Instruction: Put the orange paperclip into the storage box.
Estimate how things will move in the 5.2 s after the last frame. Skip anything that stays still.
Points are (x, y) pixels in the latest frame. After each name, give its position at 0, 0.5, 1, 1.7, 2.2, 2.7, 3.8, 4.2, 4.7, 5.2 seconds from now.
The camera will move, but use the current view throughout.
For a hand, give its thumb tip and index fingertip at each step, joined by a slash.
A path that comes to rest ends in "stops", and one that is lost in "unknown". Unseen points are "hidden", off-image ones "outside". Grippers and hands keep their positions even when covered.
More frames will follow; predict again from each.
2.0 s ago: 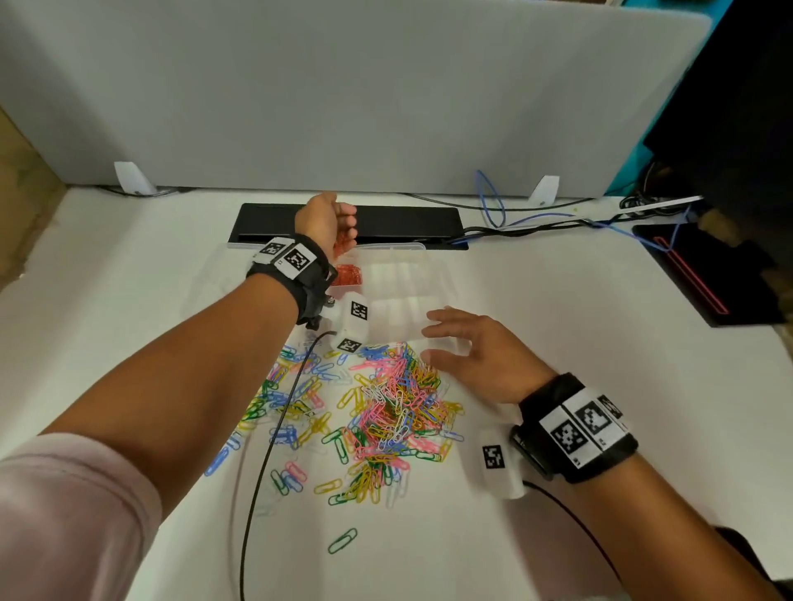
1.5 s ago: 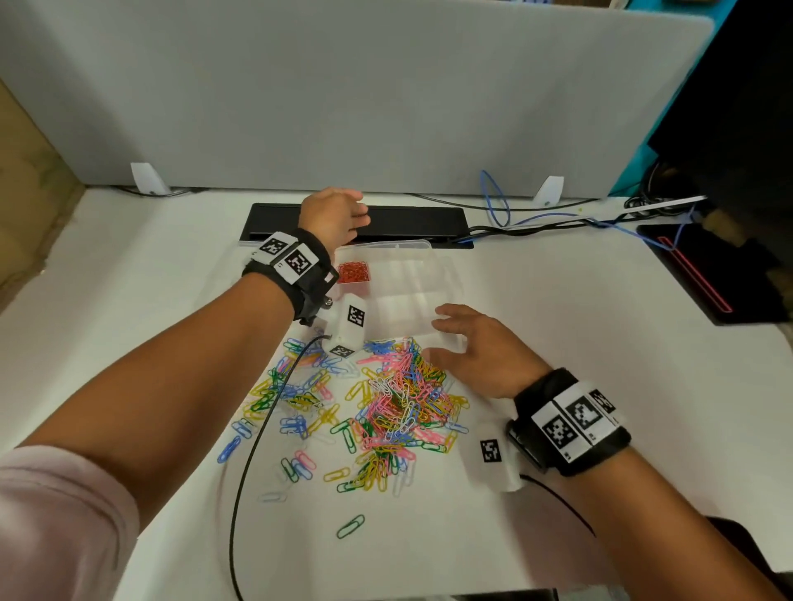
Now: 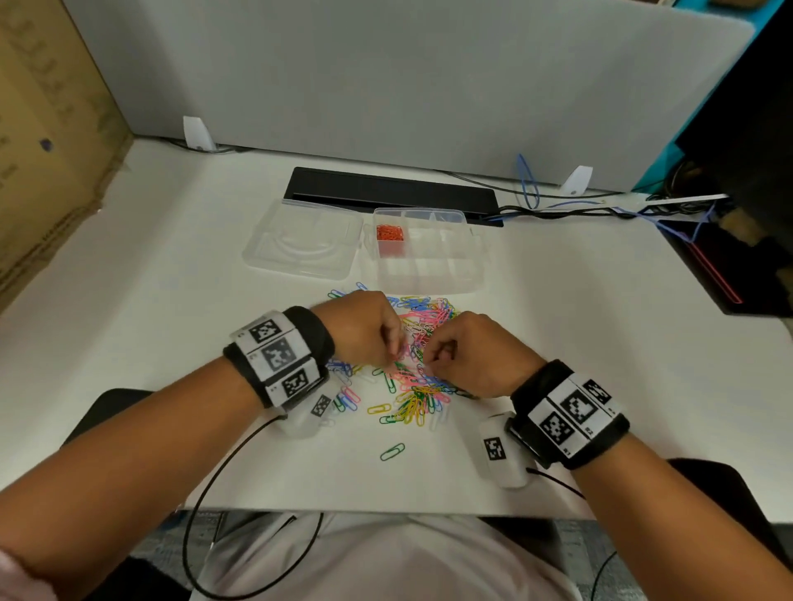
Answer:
pile of mixed coloured paperclips: (411, 366) (410, 374) (415, 379) (423, 376) (421, 362) (409, 366) (412, 364) (415, 366) (415, 358) (416, 358)
left hand: (393, 368)/(393, 361) (409, 339)/(430, 346) (423, 371)/(432, 369) (444, 376)/(428, 368) (426, 351)/(408, 354) (391, 314)/(378, 320) (395, 300)/(407, 305) (422, 342)/(430, 337) (418, 327)/(406, 337) (411, 308)/(414, 321)
right hand: (432, 366)/(428, 371) (443, 377)/(428, 376) (443, 383)/(436, 378) (466, 347)/(462, 352) (462, 349)/(455, 353) (435, 356)/(437, 365) (441, 331)/(435, 341) (447, 347)/(442, 345) (455, 333)/(453, 341) (442, 327)/(442, 324)

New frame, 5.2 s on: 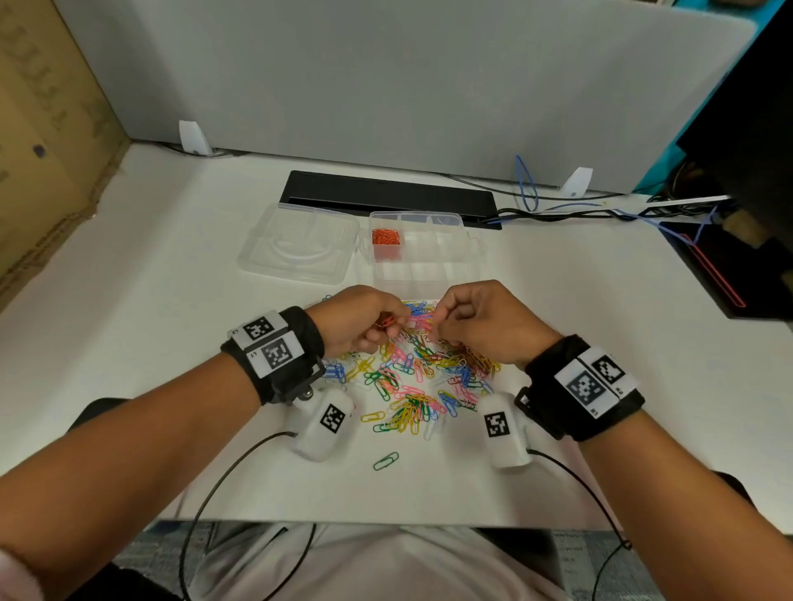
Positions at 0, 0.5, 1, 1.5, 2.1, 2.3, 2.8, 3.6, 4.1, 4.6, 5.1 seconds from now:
bunch of orange paperclips: (384, 321) (379, 329) (392, 322) hidden hidden hidden hidden (349, 301) (356, 308) (362, 316) (368, 323)
pile of mixed coloured paperclips: (409, 364) (409, 364) (408, 372) (405, 368) (402, 373) (401, 370) (396, 372) (383, 369) (388, 370) (397, 368) (400, 373)
left hand: (406, 314)/(408, 327) (405, 302)/(395, 316) (404, 282)/(427, 307) (418, 321)/(419, 329) (399, 342)/(404, 349) (403, 349)/(403, 347) (398, 338)/(402, 338) (359, 282)/(364, 291) (392, 308)/(387, 313) (379, 311)/(378, 320) (393, 312)/(391, 318)
right hand: (436, 334)/(437, 330) (442, 334)/(439, 327) (442, 353)/(439, 364) (441, 355)/(441, 364) (438, 342)/(424, 343) (440, 345)/(425, 344) (427, 335)/(413, 345) (386, 351)/(396, 352) (404, 317)/(412, 331) (431, 375)/(438, 378) (433, 359)/(437, 359)

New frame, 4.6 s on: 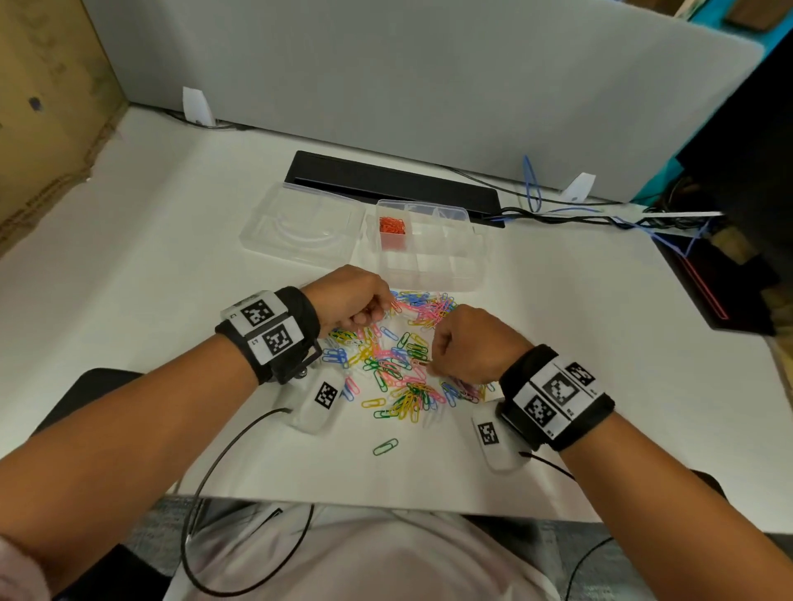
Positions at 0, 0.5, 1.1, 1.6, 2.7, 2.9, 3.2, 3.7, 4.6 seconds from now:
pile of mixed coloured paperclips: (399, 357) (403, 362) (401, 361) (402, 360) (400, 362) (389, 364) (389, 359) (389, 358) (422, 361)
left hand: (385, 298)/(384, 308) (399, 301)/(397, 306) (414, 300)/(412, 307) (389, 281)/(395, 291) (381, 280)/(384, 286) (383, 287)/(389, 297) (378, 301)/(374, 313) (394, 306)/(395, 323) (441, 299)/(436, 312)
right hand: (432, 365)/(439, 368) (436, 349)/(441, 349) (432, 344)/(431, 353) (428, 341)/(427, 346) (425, 325)/(425, 331) (397, 364)/(400, 369) (417, 332)/(406, 338) (420, 349)/(423, 356) (463, 369)/(468, 358)

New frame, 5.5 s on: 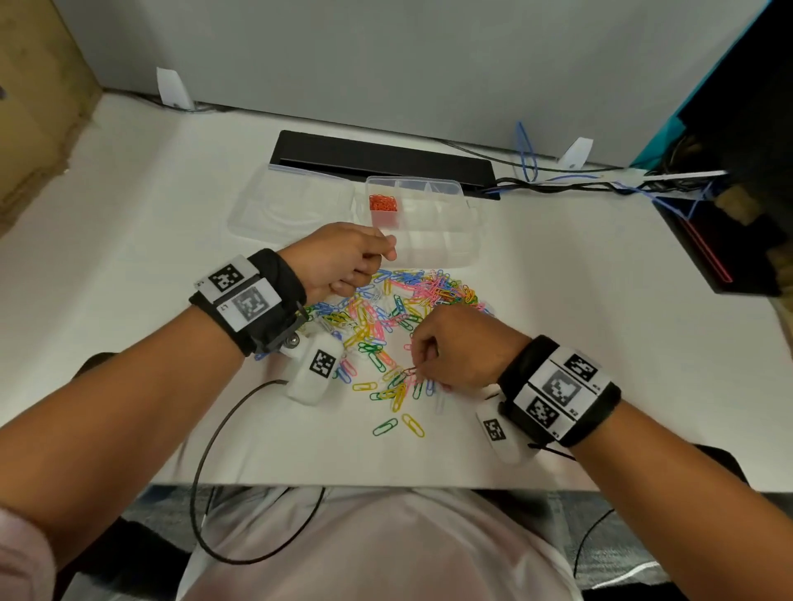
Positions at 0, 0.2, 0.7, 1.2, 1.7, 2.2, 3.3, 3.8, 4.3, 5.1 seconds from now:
pile of mixed coloured paperclips: (392, 330) (390, 328) (403, 349) (370, 325) (361, 330) (410, 333) (403, 330) (416, 331) stops
clear plastic storage box: (420, 222) (420, 222) (420, 222) (420, 222) (420, 222) (419, 218) (419, 203) stops
left hand: (391, 240)/(390, 258) (397, 259)/(395, 277) (404, 274)/(407, 292) (274, 207)/(291, 199) (241, 214)/(239, 208) (415, 267)/(413, 280) (410, 284)/(410, 279) (419, 288)/(420, 283) (416, 286)/(397, 291) (419, 246)/(417, 253)
right hand: (425, 365)/(424, 373) (431, 360)/(435, 369) (397, 289)/(393, 293) (371, 369)/(359, 339) (373, 300)/(369, 286) (452, 267)/(444, 274) (422, 279)/(422, 281) (435, 258)/(434, 253) (448, 269)/(443, 280) (439, 244)/(432, 244)

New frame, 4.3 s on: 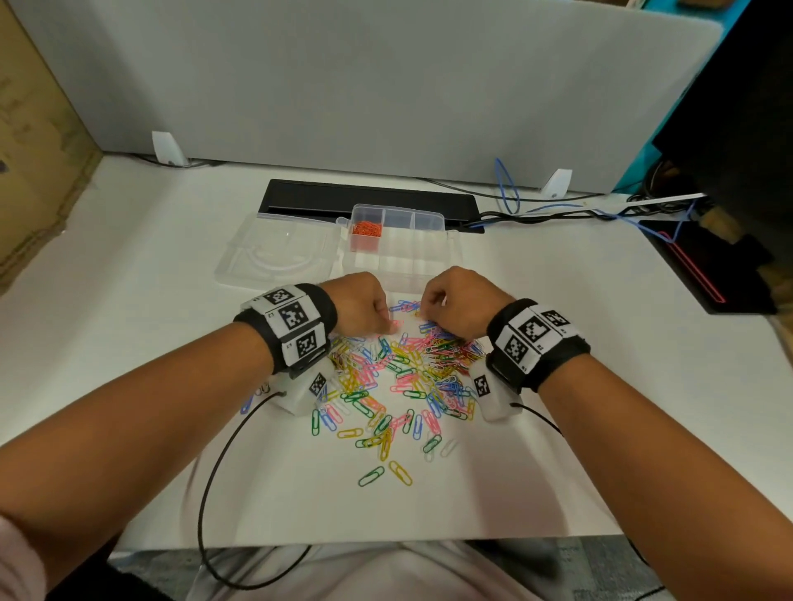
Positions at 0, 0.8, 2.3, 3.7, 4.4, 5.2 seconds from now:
pile of mixed coloured paperclips: (396, 374) (396, 374) (414, 378) (407, 381) (419, 381) (409, 386)
left hand: (401, 326)/(382, 331) (400, 286)/(397, 294) (415, 331)/(417, 337) (400, 351)/(398, 353) (420, 304)/(420, 310) (416, 342)/(424, 338)
right hand: (432, 307)/(427, 318) (418, 285)/(410, 285) (449, 337)/(446, 339) (443, 335)/(440, 341) (446, 337)/(441, 339) (445, 342)/(435, 348)

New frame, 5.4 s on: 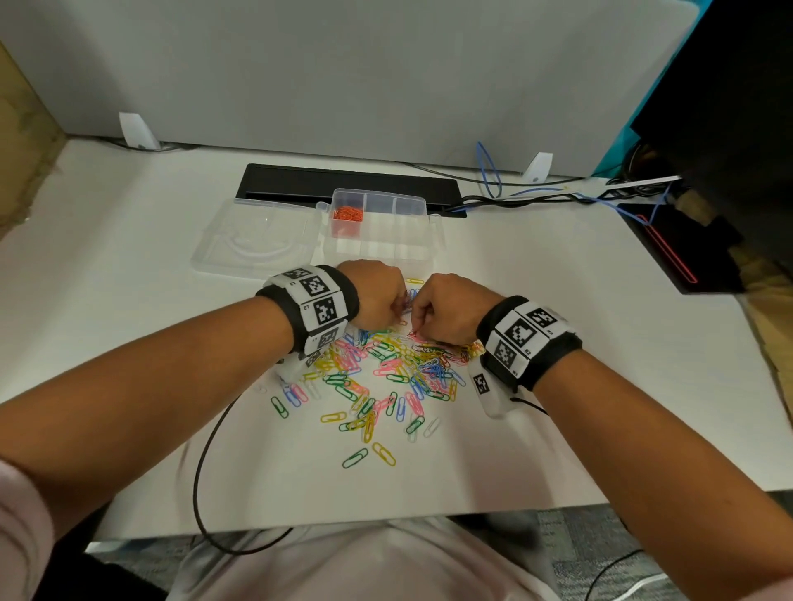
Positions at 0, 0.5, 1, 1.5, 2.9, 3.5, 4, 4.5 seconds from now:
bunch of orange paperclips: hidden hidden (361, 297) (376, 308) (351, 210) stops
pile of mixed coloured paperclips: (389, 369) (393, 364) (391, 365) (382, 342) stops
left hand: (403, 314)/(398, 318) (374, 265)/(364, 270) (377, 282)/(378, 286) (378, 278)/(410, 291) (337, 162)/(352, 148) (337, 165)/(345, 153) (344, 139)/(346, 130) (401, 196)/(406, 198)
right hand: (425, 329)/(417, 336) (420, 322)/(409, 328) (418, 331)/(421, 330) (389, 249)/(391, 257) (459, 304)/(458, 309) (465, 307)/(465, 311) (466, 314)/(466, 318) (467, 308)/(465, 313)

